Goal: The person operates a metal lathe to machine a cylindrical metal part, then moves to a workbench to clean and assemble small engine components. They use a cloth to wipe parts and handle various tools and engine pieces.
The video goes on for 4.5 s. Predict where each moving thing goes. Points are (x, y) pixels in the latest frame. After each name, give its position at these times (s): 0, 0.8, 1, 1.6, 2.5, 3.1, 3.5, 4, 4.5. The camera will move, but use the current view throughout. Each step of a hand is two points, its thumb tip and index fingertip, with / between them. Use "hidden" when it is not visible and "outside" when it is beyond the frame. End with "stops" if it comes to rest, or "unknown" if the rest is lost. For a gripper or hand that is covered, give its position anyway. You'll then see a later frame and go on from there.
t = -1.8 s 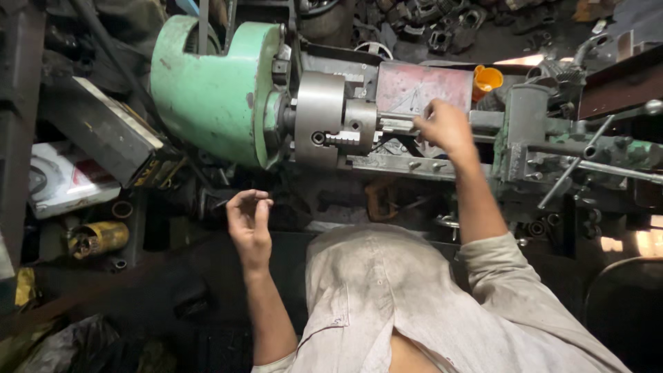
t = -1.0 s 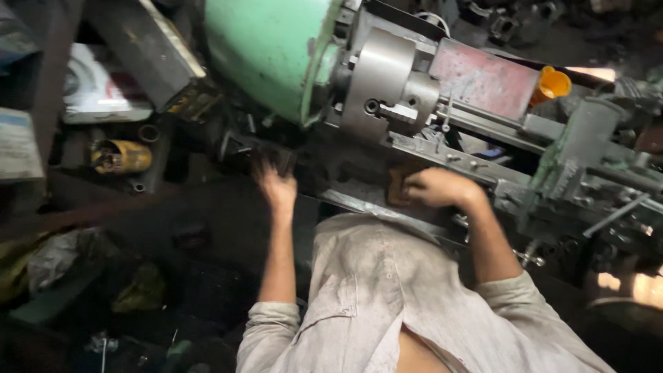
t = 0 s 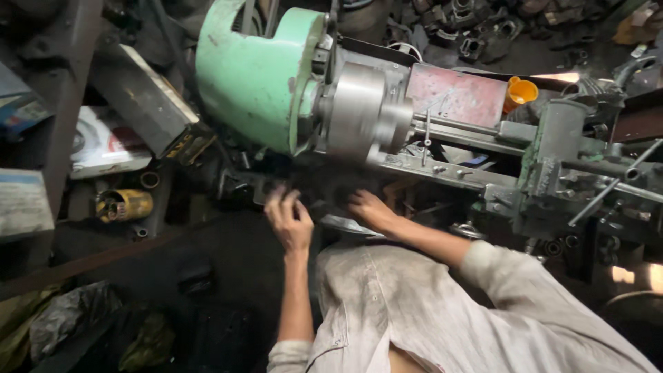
flat steel file: hidden (443, 211) (456, 210) (442, 212) (437, 203) (428, 185) (426, 168) (424, 171) (424, 173)
left hand: (297, 202)/(294, 193) (430, 231)/(437, 204) (416, 230)/(435, 208) (429, 228)/(430, 200) (440, 205)/(434, 191) (433, 190)/(435, 180) (423, 161)/(438, 158) (419, 154)/(423, 165) (421, 151)/(425, 160)
right hand: (353, 215)/(349, 209) (453, 213)/(461, 194) (465, 216)/(489, 194) (462, 230)/(457, 218) (445, 197)/(445, 189) (439, 175)/(440, 161) (431, 142)/(433, 130) (423, 138)/(425, 126) (422, 137)/(424, 127)

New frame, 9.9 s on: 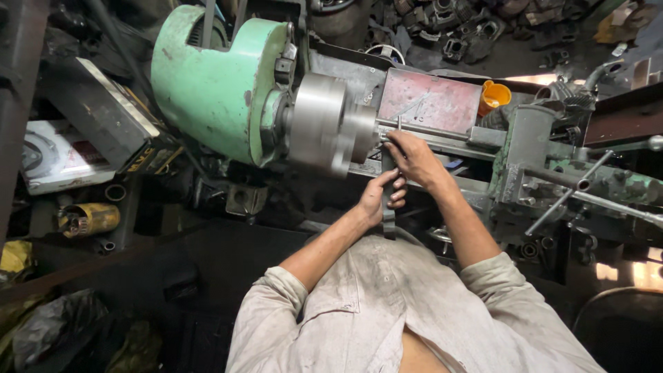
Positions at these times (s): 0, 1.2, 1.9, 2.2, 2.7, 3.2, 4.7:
flat steel file: (388, 189) (388, 193) (390, 194) (392, 194) (388, 193) (387, 195) (327, 214)
left hand: (395, 170)/(395, 182) (392, 169)/(394, 180) (396, 169)/(396, 180) (399, 172)/(400, 181) (394, 169)/(395, 180) (393, 169)/(394, 179) (325, 216)/(322, 201)
right hand: (387, 146)/(387, 135) (386, 146)/(387, 135) (390, 146)/(390, 136) (396, 148)/(396, 139) (387, 147)/(386, 137) (387, 146)/(387, 134) (383, 221)/(376, 215)

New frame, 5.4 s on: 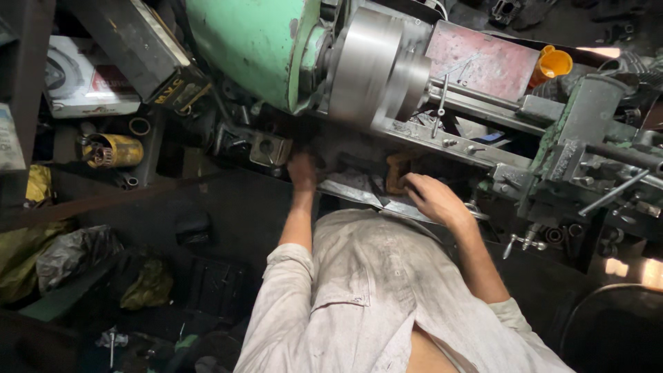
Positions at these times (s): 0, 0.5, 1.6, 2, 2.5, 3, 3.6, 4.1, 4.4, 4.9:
dark emery cloth strip: hidden hidden hidden (351, 177) (382, 181) (401, 176) (407, 183) (411, 185) (405, 182) (458, 146)
left hand: (311, 151)/(308, 145) (314, 150)/(304, 140) (344, 170)/(344, 162) (342, 167)/(340, 164) (368, 182)/(373, 168) (399, 180)/(397, 169) (410, 193)/(406, 175) (412, 205)/(409, 179) (408, 194)/(413, 181) (333, 160)/(330, 150)
right hand: (407, 192)/(405, 184) (403, 192)/(402, 181) (393, 201)/(399, 196) (401, 203)/(407, 198) (404, 186)/(407, 172) (406, 182)/(409, 158) (425, 202)/(417, 162) (414, 190)/(418, 167) (412, 179)/(409, 173) (455, 141)/(455, 125)

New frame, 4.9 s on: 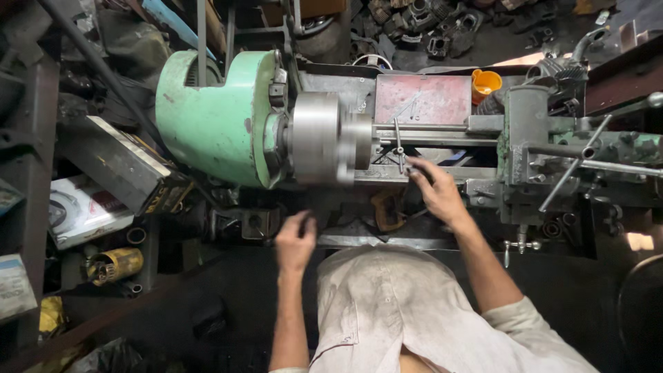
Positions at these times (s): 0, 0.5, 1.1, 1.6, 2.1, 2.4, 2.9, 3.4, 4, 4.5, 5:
dark emery cloth strip: (416, 178) (392, 159) (388, 153) (386, 156) (384, 157) (386, 158) (397, 160) (391, 155) (384, 158) (385, 157) (402, 157)
left hand: (312, 219)/(307, 211) (262, 210)/(242, 200) (252, 209)/(241, 202) stops
right hand: (412, 174)/(408, 161) (389, 146)/(386, 137) (387, 146)/(386, 138) (386, 147)/(383, 134) (387, 148)/(383, 137) (387, 149)/(383, 138) (394, 152)/(393, 144) (388, 147)/(386, 137) (385, 148)/(383, 139) (386, 148)/(385, 138) (402, 149)/(400, 139)

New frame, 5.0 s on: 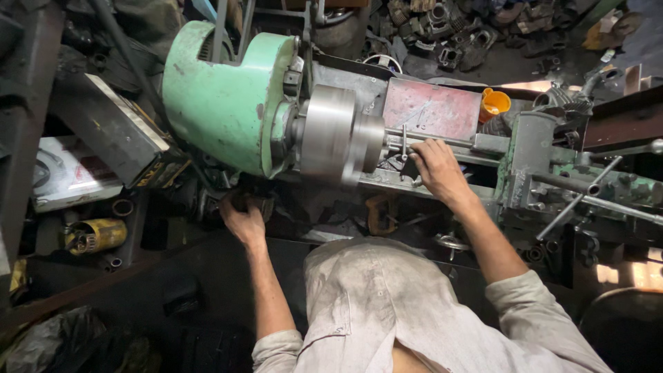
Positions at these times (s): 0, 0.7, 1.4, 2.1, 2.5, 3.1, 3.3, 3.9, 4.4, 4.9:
T-handle metal wrench: (404, 150) (404, 150) (404, 150) (404, 150) (404, 150) (404, 150) (404, 150) (401, 145) (433, 123) (367, 169)
dark emery cloth strip: (410, 166) (394, 166) (391, 167) (402, 186) (363, 232) (368, 203) hidden hidden hidden hidden
left hand: (248, 196)/(236, 189) (251, 195)/(240, 190) (255, 196)/(237, 189) (268, 196)/(234, 194) (267, 194)/(237, 193) (225, 204)/(215, 201) (212, 194)/(204, 190) (210, 202)/(204, 193) (220, 225)/(214, 229) (238, 217)/(236, 214)
right hand: (412, 158)/(411, 148) (397, 155)/(396, 145) (396, 157)/(394, 148) (401, 178)/(402, 173) (363, 221)/(366, 215) (374, 196)/(369, 199) (413, 160)/(410, 158) (401, 153)/(411, 153) (434, 128)/(425, 130) (371, 187)/(362, 163)

